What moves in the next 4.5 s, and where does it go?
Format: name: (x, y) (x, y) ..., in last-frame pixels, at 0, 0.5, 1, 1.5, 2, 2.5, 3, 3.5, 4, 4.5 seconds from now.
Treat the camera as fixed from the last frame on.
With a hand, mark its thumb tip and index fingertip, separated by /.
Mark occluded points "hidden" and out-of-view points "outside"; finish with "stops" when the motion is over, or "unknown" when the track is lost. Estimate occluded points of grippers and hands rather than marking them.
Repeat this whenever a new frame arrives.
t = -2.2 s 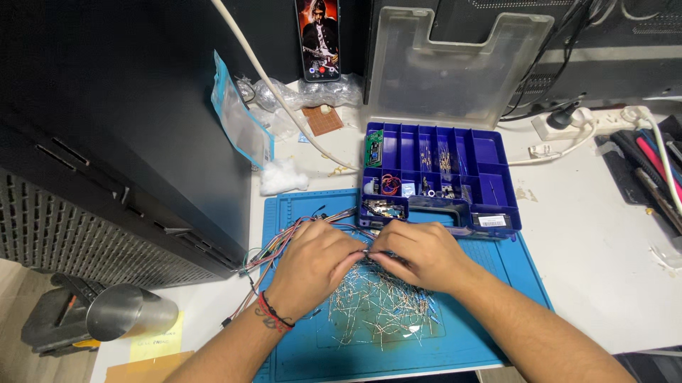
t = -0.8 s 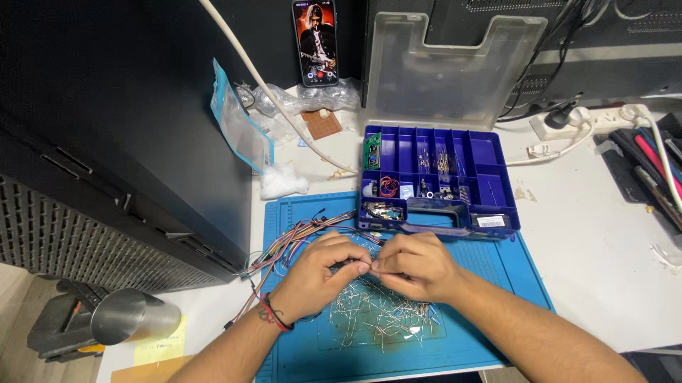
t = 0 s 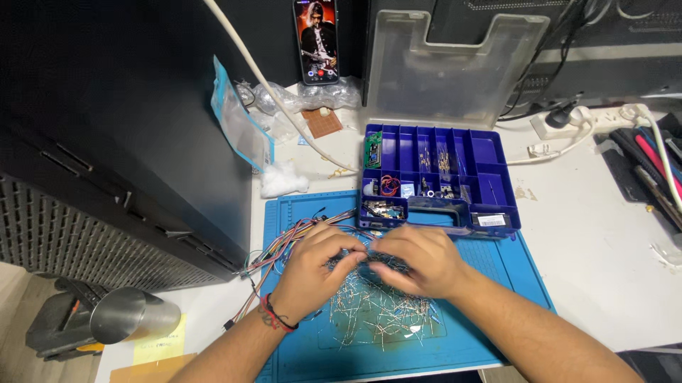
small resistor with wire leads: (367, 253) (365, 250) (370, 254) (371, 254) (371, 259) (370, 255) (371, 256) (406, 210) (445, 152) hidden
left hand: (364, 254)/(363, 253) (365, 258)/(358, 246) (367, 258)/(368, 252) (365, 262)/(365, 249) (364, 260)/(368, 260) (366, 259)/(369, 257) (364, 260)/(368, 260) (358, 250)/(355, 231) (361, 255)/(361, 243) (344, 277)/(361, 249)
right hand: (370, 266)/(376, 246) (372, 254)/(370, 248) (373, 255)/(375, 250) (378, 251)/(379, 248) (375, 260)/(375, 257) (374, 256)/(375, 250) (376, 256)/(377, 250) (410, 207)/(415, 207) (435, 158)/(450, 143) (409, 202)/(405, 186)

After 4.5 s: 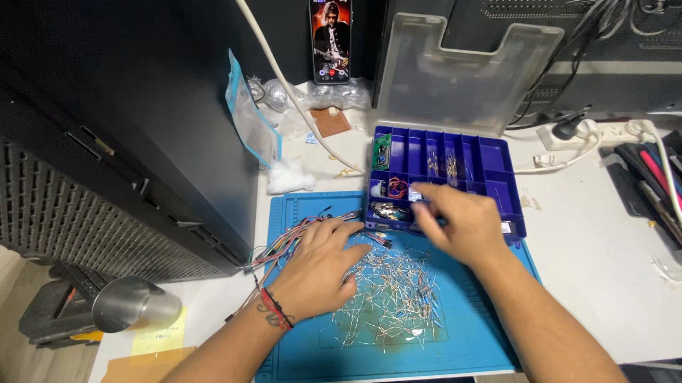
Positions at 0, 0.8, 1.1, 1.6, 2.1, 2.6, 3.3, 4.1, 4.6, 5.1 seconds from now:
left hand: (349, 277)/(367, 250) (358, 258)/(356, 260) (360, 258)/(359, 260) (360, 255)/(360, 256) (365, 248)/(370, 243) (370, 255)/(370, 248) (371, 257)/(372, 255) (367, 264)/(368, 267) (368, 265)/(368, 267) (365, 261)/(364, 256)
right hand: (418, 205)/(415, 189) (378, 266)/(369, 246) (376, 255)/(375, 247) (381, 249)/(381, 244) (374, 252)/(373, 243) (379, 244)/(377, 243) (379, 254)/(384, 251) (381, 262)/(384, 259) (378, 263)/(382, 259) (384, 257)/(388, 253)

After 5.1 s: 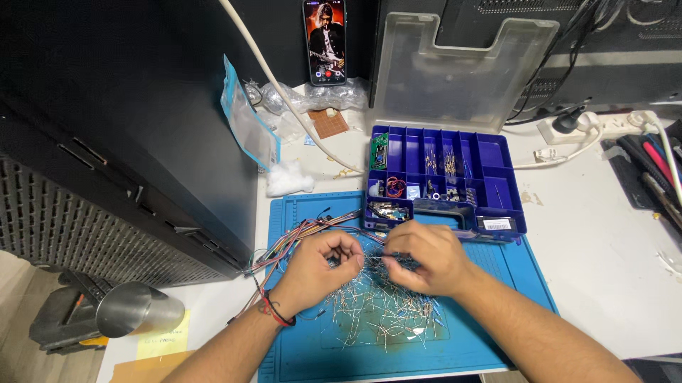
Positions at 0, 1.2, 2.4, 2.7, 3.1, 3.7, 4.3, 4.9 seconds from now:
small resistor with wire leads: (373, 255) (370, 263) (373, 252) (372, 253) (373, 250) (371, 251) (387, 232) (443, 154)
left hand: (363, 262)/(363, 256) (367, 259)/(363, 260) (366, 254)/(367, 254) (365, 255)/(365, 255) (365, 254)/(364, 251) (364, 254)/(365, 253) (363, 252)/(362, 227) (364, 258)/(362, 242)
right hand: (382, 257)/(385, 253) (373, 270)/(377, 251) (376, 256)/(379, 249) (379, 253)/(377, 250) (380, 253)/(381, 249) (380, 250)/(378, 250) (394, 231)/(392, 233) (447, 158)/(446, 152)

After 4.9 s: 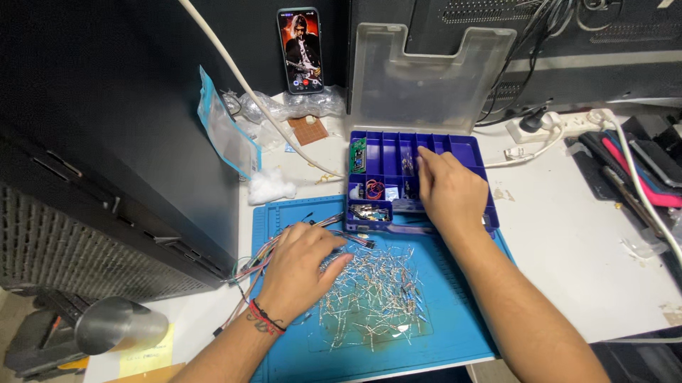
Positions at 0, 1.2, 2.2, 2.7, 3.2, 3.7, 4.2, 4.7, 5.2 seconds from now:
left hand: (347, 259)/(345, 244) (342, 258)/(341, 260) (351, 256)/(351, 256) (350, 256)/(351, 251) (351, 256)/(351, 253) (354, 258)/(355, 255) (354, 259)/(355, 255) (352, 258)/(351, 256) (346, 256)/(344, 256)
right hand: (422, 159)/(421, 154) (361, 269)/(361, 253) (360, 256)/(360, 253) (359, 254)/(360, 250) (361, 253)/(362, 249) (361, 255)/(362, 250) (360, 257)/(364, 254) (361, 257)/(363, 254) (363, 256)/(367, 249)

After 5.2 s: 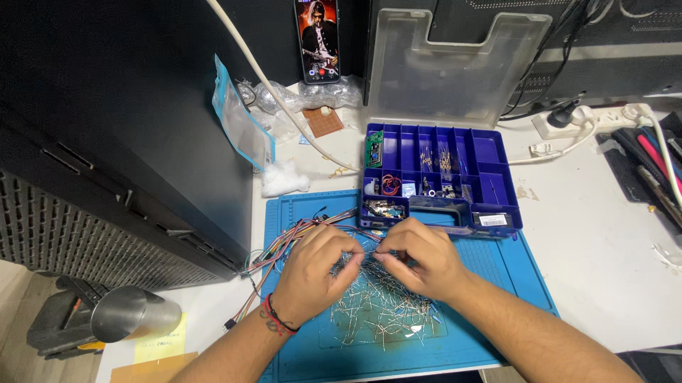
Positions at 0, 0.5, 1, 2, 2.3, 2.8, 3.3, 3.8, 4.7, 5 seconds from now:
small resistor with wire leads: (370, 253) (372, 257) (372, 258) (370, 251) (413, 195) hidden hidden hidden hidden hidden
left hand: (359, 254)/(357, 254) (365, 259)/(361, 257) (364, 258)/(364, 255) (361, 251)/(363, 252) (361, 250)/(356, 232) (354, 253)/(359, 244) (359, 280)/(369, 264) (350, 265)/(356, 262) (358, 255)/(354, 254) (358, 254)/(358, 253)
right hand: (377, 254)/(381, 248) (382, 255)/(380, 256) (376, 261)/(378, 254) (377, 252)/(377, 249) (419, 187)/(419, 194) (447, 154)/(469, 116) (414, 200)/(423, 169) (384, 245)/(381, 240) (373, 261)/(372, 250) (370, 266)/(372, 252)

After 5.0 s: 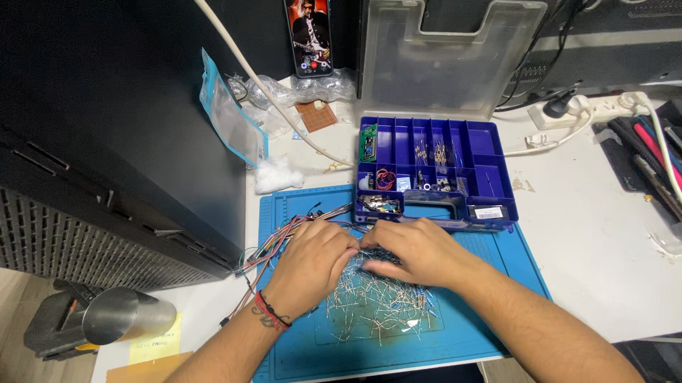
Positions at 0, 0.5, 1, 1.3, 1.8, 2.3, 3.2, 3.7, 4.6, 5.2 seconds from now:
left hand: (353, 250)/(353, 249) (355, 250)/(359, 240) (356, 251)/(358, 244) (355, 248)/(358, 243) (351, 246)/(356, 241) (356, 250)/(360, 244) (351, 247)/(351, 248) (355, 249)/(357, 252) (360, 255)/(359, 255) (364, 260)/(359, 255)
right hand: (365, 262)/(366, 247) (372, 241)/(376, 240) (368, 247)/(374, 245) (371, 243)/(372, 243) (373, 239)/(375, 243) (368, 246)/(369, 245) (370, 245)/(373, 241) (366, 254)/(363, 246) (371, 251)/(375, 253) (366, 252)/(370, 252)

